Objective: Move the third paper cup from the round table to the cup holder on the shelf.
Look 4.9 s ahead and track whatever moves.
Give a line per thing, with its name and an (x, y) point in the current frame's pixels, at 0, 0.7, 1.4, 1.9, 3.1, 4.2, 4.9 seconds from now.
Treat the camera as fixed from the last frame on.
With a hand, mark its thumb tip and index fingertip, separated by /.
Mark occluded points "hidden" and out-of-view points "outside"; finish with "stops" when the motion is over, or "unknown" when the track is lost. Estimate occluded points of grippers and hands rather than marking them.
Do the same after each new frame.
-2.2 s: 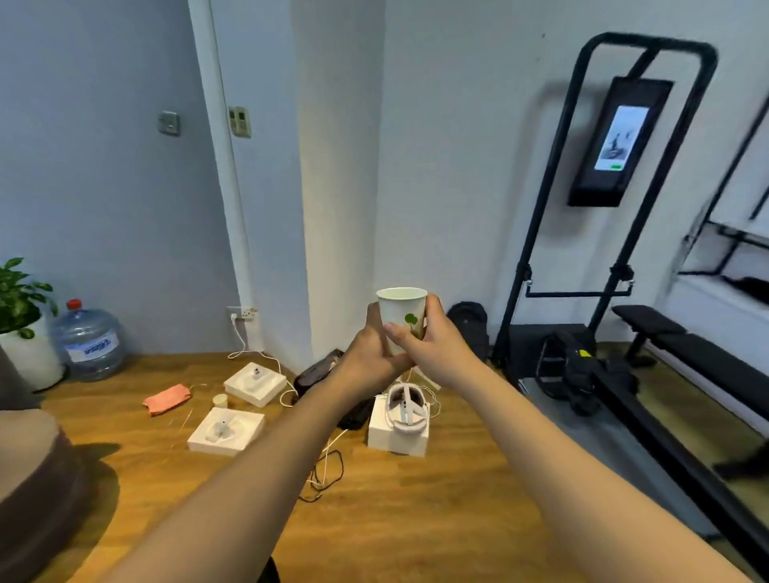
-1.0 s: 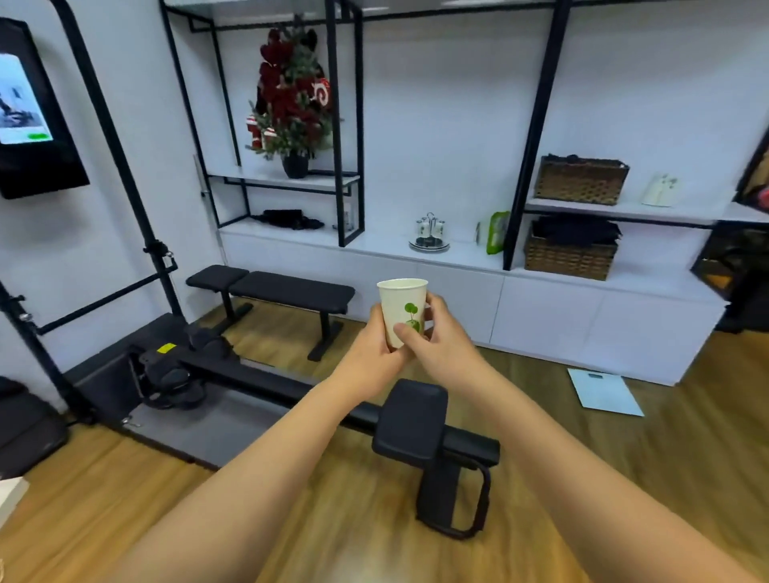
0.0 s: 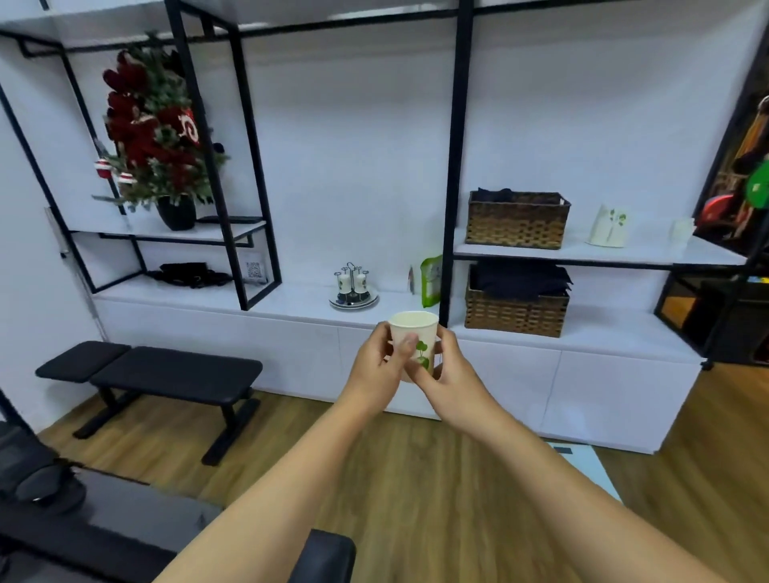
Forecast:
white paper cup with green print: (415, 340) (446, 265) (402, 246) (385, 223) (366, 265) (365, 275) (363, 272)
left hand: (417, 333)/(412, 332) (441, 260)/(428, 265) (394, 250)/(392, 244) (378, 230)/(378, 222) (361, 260)/(365, 263) (357, 269)/(362, 272) (350, 263)/(354, 262)
right hand: (406, 354)/(419, 325) (441, 279)/(448, 265) (399, 257)/(404, 248) (383, 229)/(383, 220) (365, 266)/(367, 262) (362, 275)/(363, 270) (362, 265)/(365, 263)

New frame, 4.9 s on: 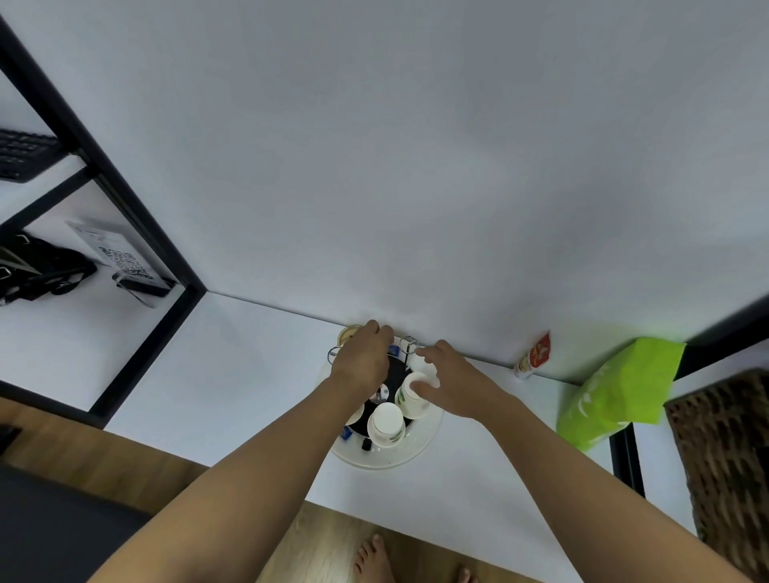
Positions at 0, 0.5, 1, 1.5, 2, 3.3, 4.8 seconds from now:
white paper cup with green print: (413, 394) (400, 415) (400, 415) (400, 415) hidden hidden hidden
round cup holder with metal prongs: (383, 400) (384, 403) (400, 410) (400, 410) (400, 410) hidden hidden
left hand: (372, 351)/(383, 337) (374, 360)/(391, 343) (371, 309)/(368, 258) (317, 256)/(252, 155) unknown
right hand: (412, 382)/(417, 347) (408, 373)/(410, 348) (395, 309)/(395, 271) (363, 239)/(363, 148) unknown

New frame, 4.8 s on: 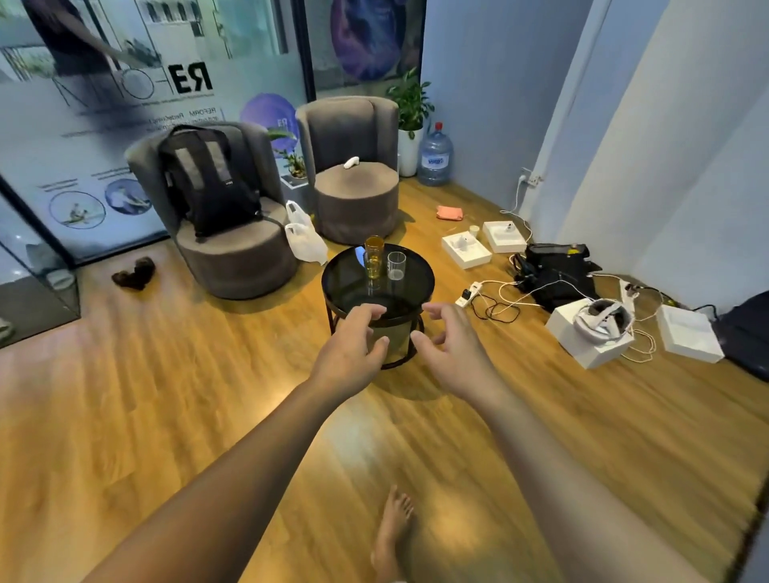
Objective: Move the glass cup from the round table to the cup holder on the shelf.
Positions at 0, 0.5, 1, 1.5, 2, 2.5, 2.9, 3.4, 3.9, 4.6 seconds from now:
clear glass cup: (396, 266) (396, 266) (396, 266) (396, 266) (397, 264) (416, 212) (462, 122) (530, 78) (559, 58) (663, 106)
left hand: (387, 335)/(384, 306) (391, 241)/(389, 225) (391, 238)/(386, 231) (395, 268)/(388, 262) (398, 268)/(394, 260) (420, 219)/(414, 210) (464, 140)/(461, 122) (528, 104)/(527, 71) (550, 92)/(556, 50) (633, 148)/(673, 100)
right hand: (414, 328)/(423, 302) (408, 222)/(413, 210) (400, 223)/(407, 214) (394, 249)/(405, 239) (392, 264)/(406, 253) (406, 205)/(424, 202) (451, 109)/(474, 106) (513, 64)/(544, 59) (537, 46)/(576, 41) (621, 93)/(702, 76)

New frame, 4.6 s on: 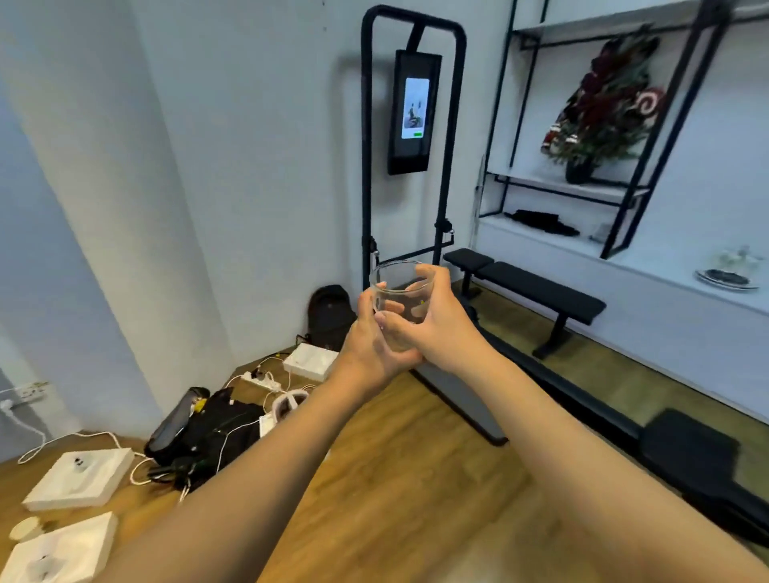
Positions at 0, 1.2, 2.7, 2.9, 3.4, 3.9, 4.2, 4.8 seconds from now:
clear glass cup: (401, 301) outside outside outside outside outside outside outside
left hand: (429, 348)/(388, 288) outside outside outside outside outside outside outside
right hand: (378, 317)/(415, 266) outside outside outside outside outside outside outside

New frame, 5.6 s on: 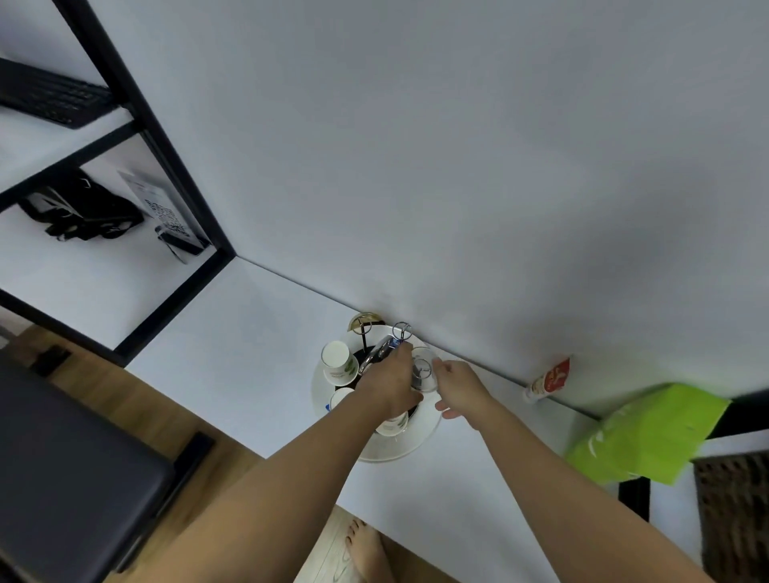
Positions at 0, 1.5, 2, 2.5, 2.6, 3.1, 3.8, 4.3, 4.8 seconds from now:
clear glass cup: (424, 370) (485, 517) hidden hidden hidden hidden hidden hidden hidden
left hand: (418, 395)/(409, 352) (475, 250)/(386, 122) unknown
right hand: (435, 359)/(428, 380) (479, 254)/(514, 143) unknown

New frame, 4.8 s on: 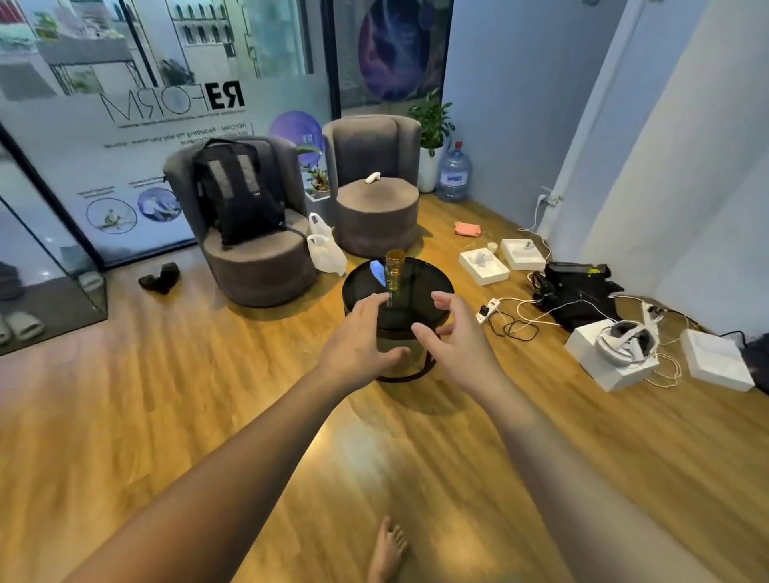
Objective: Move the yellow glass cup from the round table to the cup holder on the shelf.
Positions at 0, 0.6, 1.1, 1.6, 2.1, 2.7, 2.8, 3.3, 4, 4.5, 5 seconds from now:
yellow glass cup: (394, 280) (394, 280) (394, 280) (394, 280) (393, 281) (429, 197) (442, 173) (538, 91) outside hidden hidden
left hand: (410, 346)/(387, 291) (391, 248)/(374, 222) (390, 244)/(380, 228) (392, 272)/(384, 260) (396, 278)/(391, 269) (431, 202)/(425, 182) (445, 180)/(437, 157) (536, 114)/(528, 72) (745, 229)/outside unknown
right hand: (417, 322)/(434, 290) (401, 227)/(413, 215) (395, 230)/(406, 222) (392, 260)/(403, 251) (389, 273)/(401, 261) (417, 181)/(437, 179) (429, 154)/(450, 154) (513, 74)/(551, 60) (747, 128)/outside unknown

